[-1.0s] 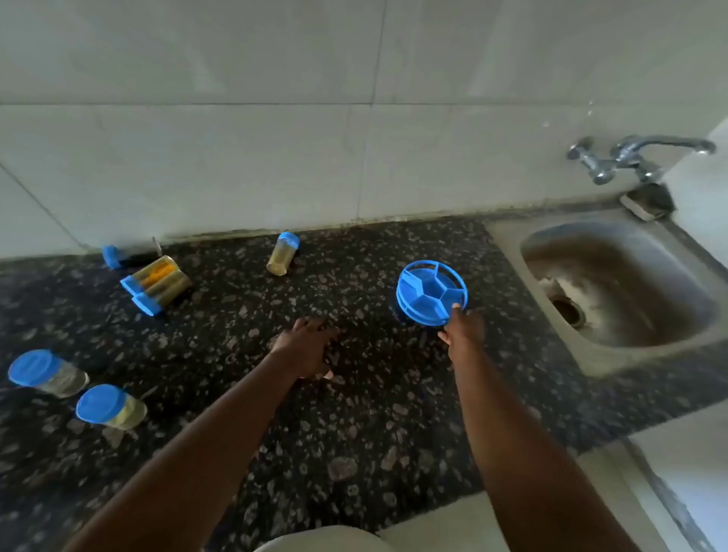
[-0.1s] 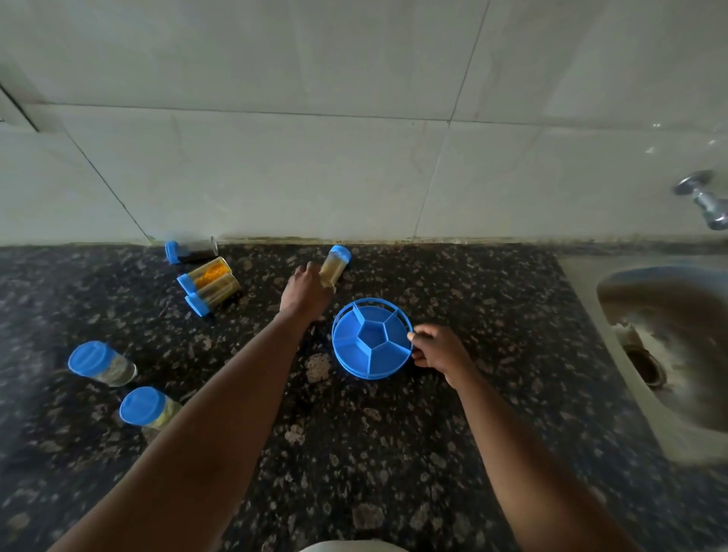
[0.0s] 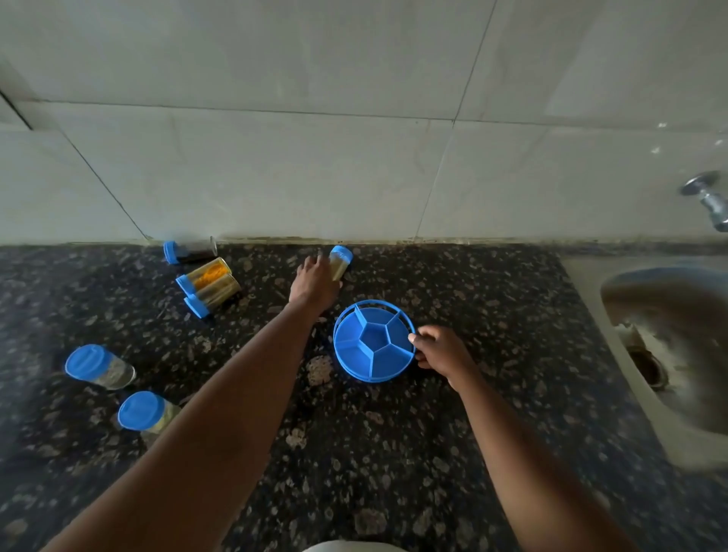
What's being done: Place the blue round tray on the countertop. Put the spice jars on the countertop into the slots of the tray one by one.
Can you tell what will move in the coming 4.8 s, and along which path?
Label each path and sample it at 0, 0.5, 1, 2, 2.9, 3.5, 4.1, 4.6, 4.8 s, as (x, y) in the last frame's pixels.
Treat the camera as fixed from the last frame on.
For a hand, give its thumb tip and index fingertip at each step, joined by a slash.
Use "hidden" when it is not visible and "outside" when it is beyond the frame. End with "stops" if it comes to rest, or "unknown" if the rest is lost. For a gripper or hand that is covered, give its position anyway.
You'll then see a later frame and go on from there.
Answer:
blue round tray: (374, 340) (362, 342) (345, 352) (298, 355) (281, 360) (248, 357) (255, 352) (260, 346) (267, 342)
blue-lidded jar of tan spice: (338, 263) (330, 277) (350, 296) (300, 297) stops
blue-lidded jar of pale yellow spice: (150, 414) (150, 414) (150, 414) (157, 395) (307, 357) (298, 332) stops
blue-lidded jar of whitish spice: (100, 368) (100, 368) (100, 368) (100, 368) (100, 368) (111, 353) (238, 348) (279, 347) (279, 347)
left hand: (340, 285)/(325, 262) (340, 284)/(324, 250) (356, 315)/(344, 283) (173, 431)/(159, 387) (305, 389)/(309, 348) (113, 380)/(106, 344) (215, 367)/(205, 331) (206, 320)/(189, 294) (201, 313)/(194, 280)
right hand: (411, 334)/(415, 331) (400, 335)/(401, 326) (378, 341)/(377, 340) (333, 352)/(340, 337) (327, 365)/(319, 370) (284, 356)/(292, 346) (292, 350)/(291, 345) (300, 336)/(298, 333) (306, 332)/(304, 329)

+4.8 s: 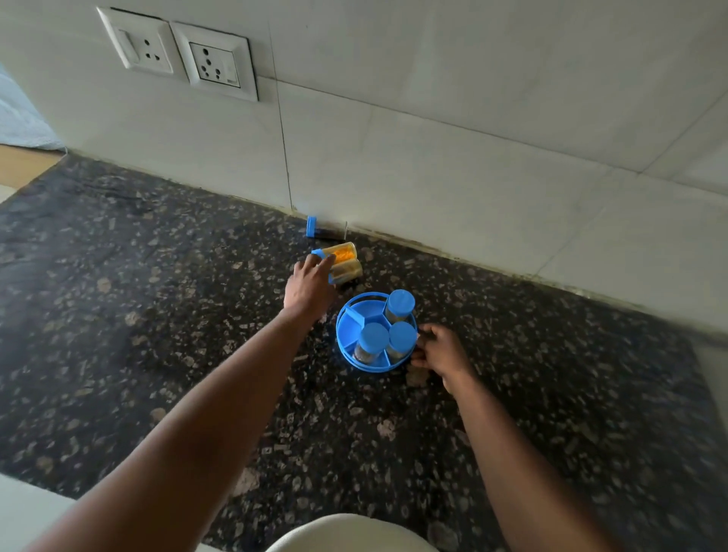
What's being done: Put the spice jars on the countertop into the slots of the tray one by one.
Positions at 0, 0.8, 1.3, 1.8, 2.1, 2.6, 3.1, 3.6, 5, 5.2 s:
blue round tray: (377, 331) (377, 333) (379, 335) (372, 320) (366, 311) (366, 312) (365, 311) (365, 313) (365, 319) (370, 319)
blue-lidded jar of brown spice: (344, 273) (362, 295) (379, 307) (373, 303) stops
blue-lidded jar of orange spice: (336, 254) (336, 254) (336, 254) (337, 257) (338, 260) (345, 264) (351, 282) stops
blue-lidded jar of black spice: (326, 230) (326, 230) (326, 230) (326, 230) (326, 230) (326, 230) (326, 230) (325, 232) (344, 309) (344, 309)
left hand: (331, 287)/(332, 257) (367, 293)/(361, 268) (376, 317)/(389, 292) (333, 269)/(329, 247) (325, 270)/(328, 246) (340, 258)/(339, 235) (346, 269)/(353, 240) (317, 249)/(328, 222) (327, 288)/(332, 294) (334, 301)/(343, 300)
right hand: (416, 334)/(412, 330) (416, 334)/(412, 334) (422, 332)/(413, 332) (413, 315)/(406, 314) (410, 305)/(404, 303) (407, 311)/(400, 308) (405, 309)/(398, 308) (409, 316)/(399, 309) (403, 327)/(401, 323) (406, 327)/(404, 321)

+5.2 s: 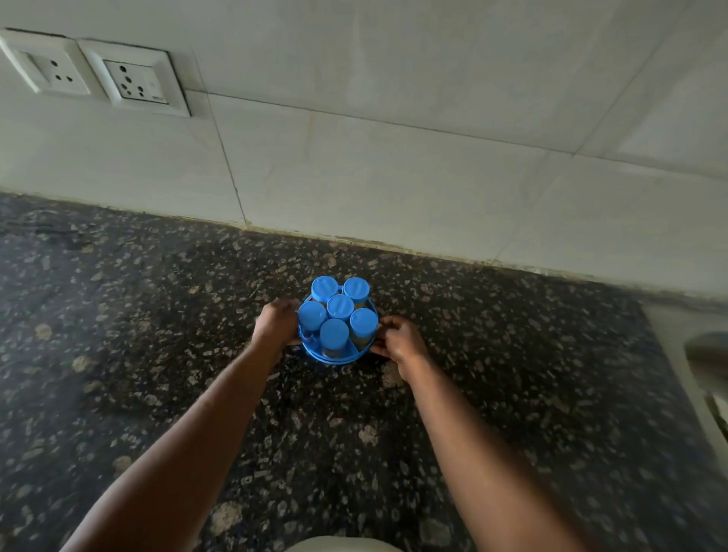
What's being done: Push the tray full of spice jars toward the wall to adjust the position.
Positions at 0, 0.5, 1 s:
blue round tray: (338, 327) (429, 321) (451, 308)
left hand: (299, 314)/(308, 311) (389, 311)/(400, 301) (412, 301)/(424, 293)
right hand: (375, 329)/(373, 324) (468, 331)/(463, 324) (490, 315)/(489, 308)

